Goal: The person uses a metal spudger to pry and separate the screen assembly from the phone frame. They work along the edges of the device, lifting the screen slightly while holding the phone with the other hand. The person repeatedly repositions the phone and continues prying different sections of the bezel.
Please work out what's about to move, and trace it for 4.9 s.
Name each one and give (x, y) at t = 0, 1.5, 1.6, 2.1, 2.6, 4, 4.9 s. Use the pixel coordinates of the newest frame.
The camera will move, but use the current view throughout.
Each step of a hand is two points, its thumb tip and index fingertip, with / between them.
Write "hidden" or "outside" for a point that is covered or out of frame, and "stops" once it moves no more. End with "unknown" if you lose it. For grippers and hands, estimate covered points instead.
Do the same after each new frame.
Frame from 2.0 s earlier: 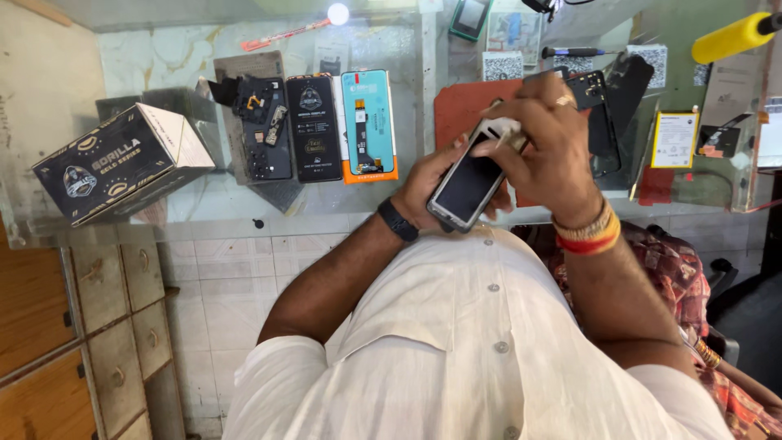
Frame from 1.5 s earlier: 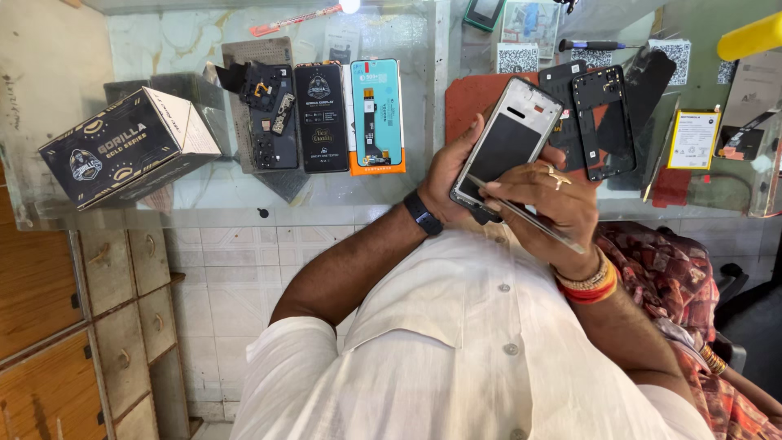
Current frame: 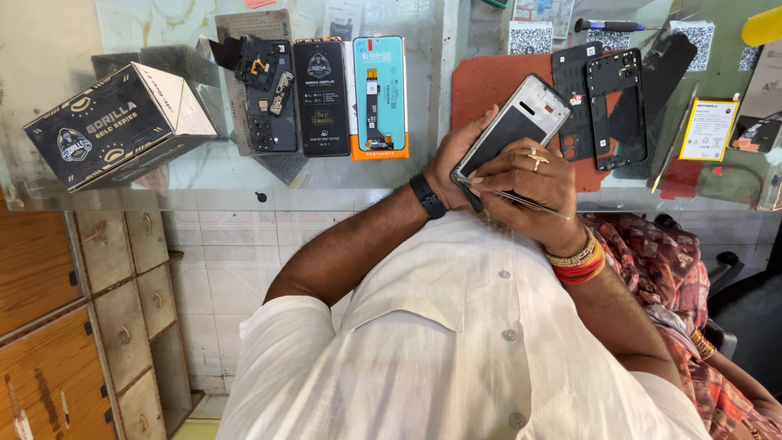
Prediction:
silver phone frame with black panel: (511, 142) (505, 154) (504, 154) (503, 159) (503, 161) (507, 161) (520, 155)
flat metal spudger: (518, 199) (559, 172) (555, 182) (549, 195) (566, 172) (544, 204) (559, 186)
left hand: (489, 107)/(526, 125) (490, 117)/(529, 143) (491, 117)/(527, 139) (493, 120)/(524, 146) (492, 125)/(529, 153) (493, 121)/(521, 141) (503, 119)/(541, 135)
right hand: (481, 191)/(483, 185) (517, 149)/(524, 151) (512, 158)/(516, 159) (511, 170)/(518, 173) (529, 141)/(540, 155) (521, 174)/(525, 174) (519, 168)/(536, 173)

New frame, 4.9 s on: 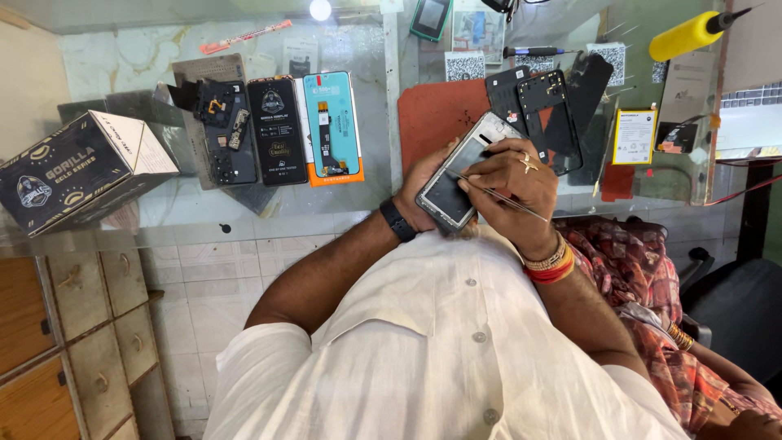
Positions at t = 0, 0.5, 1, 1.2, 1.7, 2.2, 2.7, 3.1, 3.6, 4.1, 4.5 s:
silver phone frame with black panel: (469, 171) (469, 173) (469, 173) (469, 174) (465, 176) (467, 173) (470, 177) (468, 174) (472, 178) (487, 178) (496, 178)
flat metal spudger: (499, 197) (489, 198) (487, 202) (480, 216) (499, 201) (495, 202) (483, 215) (494, 199) (513, 191) (513, 225) (550, 172)
left hand: (450, 139)/(486, 151) (449, 142)/(479, 154) (449, 144)/(479, 159) (453, 141)/(475, 150) (450, 147)/(483, 162) (452, 142)/(481, 152) (455, 142)/(483, 149) (452, 146)/(484, 150) (456, 149)/(483, 161) (469, 145)/(500, 152) (473, 150)/(507, 160)
right hand: (462, 183)/(477, 187) (454, 185)/(467, 189) (451, 192)/(464, 195) (446, 203)/(460, 205) (461, 182)/(465, 190) (454, 190)/(460, 194) (454, 197)/(463, 199) (464, 179)/(475, 192) (471, 174)/(484, 183) (478, 201)/(493, 209) (501, 177)/(513, 183)

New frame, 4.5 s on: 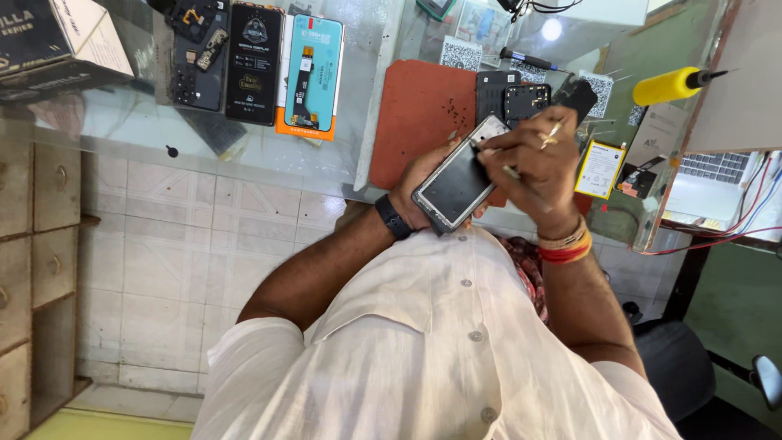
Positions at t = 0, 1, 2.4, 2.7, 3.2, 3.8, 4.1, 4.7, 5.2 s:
silver phone frame with black panel: (464, 175) (400, 166) (410, 161) (413, 159) (414, 160) (415, 164) (407, 163) stops
flat metal spudger: (513, 175) (441, 176) (414, 182) (427, 169) (422, 161) (419, 172) (431, 166) (458, 152) (436, 162)
left hand: (450, 142)/(478, 160) (395, 130)/(427, 160) (399, 123)/(426, 151) (404, 122)/(426, 150) (406, 123)/(424, 146) (409, 125)/(432, 151) (404, 125)/(431, 160) (401, 128)/(426, 158) (401, 126)/(426, 156)
right hand: (466, 169)/(476, 177) (414, 146)/(418, 148) (383, 172)/(394, 161) (392, 162)/(401, 153) (397, 153)/(405, 149) (400, 154)/(404, 152) (421, 136)/(434, 162) (426, 127)/(435, 133) (409, 145)/(415, 145)

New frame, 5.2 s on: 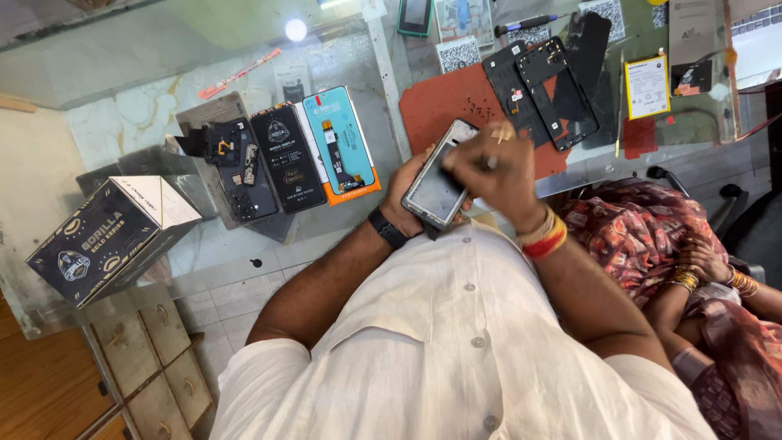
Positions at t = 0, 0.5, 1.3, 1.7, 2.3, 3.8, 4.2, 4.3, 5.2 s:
flat metal spudger: (484, 163) (487, 111) (476, 135) (455, 149) (489, 86) (509, 84) (491, 183) (476, 207) (482, 193)
left hand: (429, 143)/(466, 159) (428, 145)/(465, 160) (435, 141)/(471, 163) (436, 140)/(469, 145) (434, 143)/(475, 153) (429, 145)/(470, 155) (422, 148)/(453, 155) (424, 146)/(449, 155) (413, 146)/(449, 153)
right hand: (451, 160)/(456, 157) (450, 128)/(455, 132) (440, 155)/(444, 154) (421, 176)/(429, 173) (459, 105)/(468, 111) (470, 90)/(477, 92) (455, 167)/(448, 158) (436, 206)/(431, 188) (460, 155)/(461, 116)

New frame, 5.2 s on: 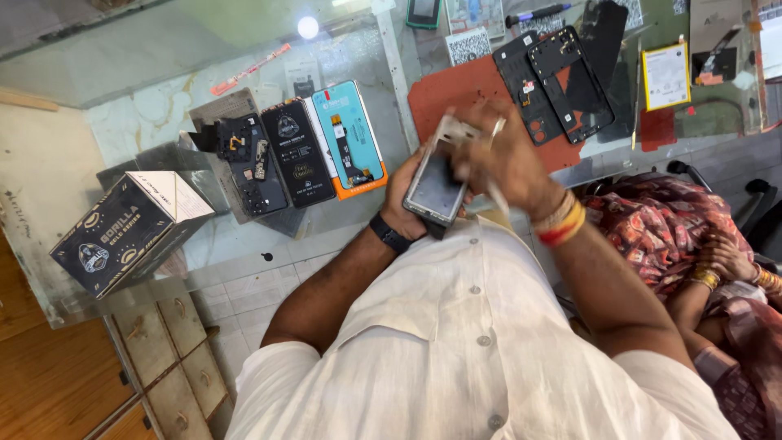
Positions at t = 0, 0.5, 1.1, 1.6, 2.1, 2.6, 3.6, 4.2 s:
silver phone frame with black panel: (444, 171) (436, 150) (458, 147) (462, 154) (464, 155) (464, 166) (461, 175) (461, 175)
flat metal spudger: (491, 187) (528, 124) (527, 158) (501, 177) (522, 136) (505, 136) (489, 130) (490, 133)
left hand: (423, 141)/(459, 147) (436, 130)/(428, 95) (442, 121)/(456, 96) (432, 124)/(454, 96) (435, 137)/(459, 106) (447, 157)/(458, 118) (444, 166)/(453, 129) (447, 170)/(455, 129)
right hand: (469, 149)/(470, 108) (502, 112)/(497, 110) (501, 155)/(504, 148) (477, 189)/(473, 164) (487, 122)/(478, 100) (475, 134)/(479, 121) (462, 134)/(464, 129) (463, 132)/(463, 128)

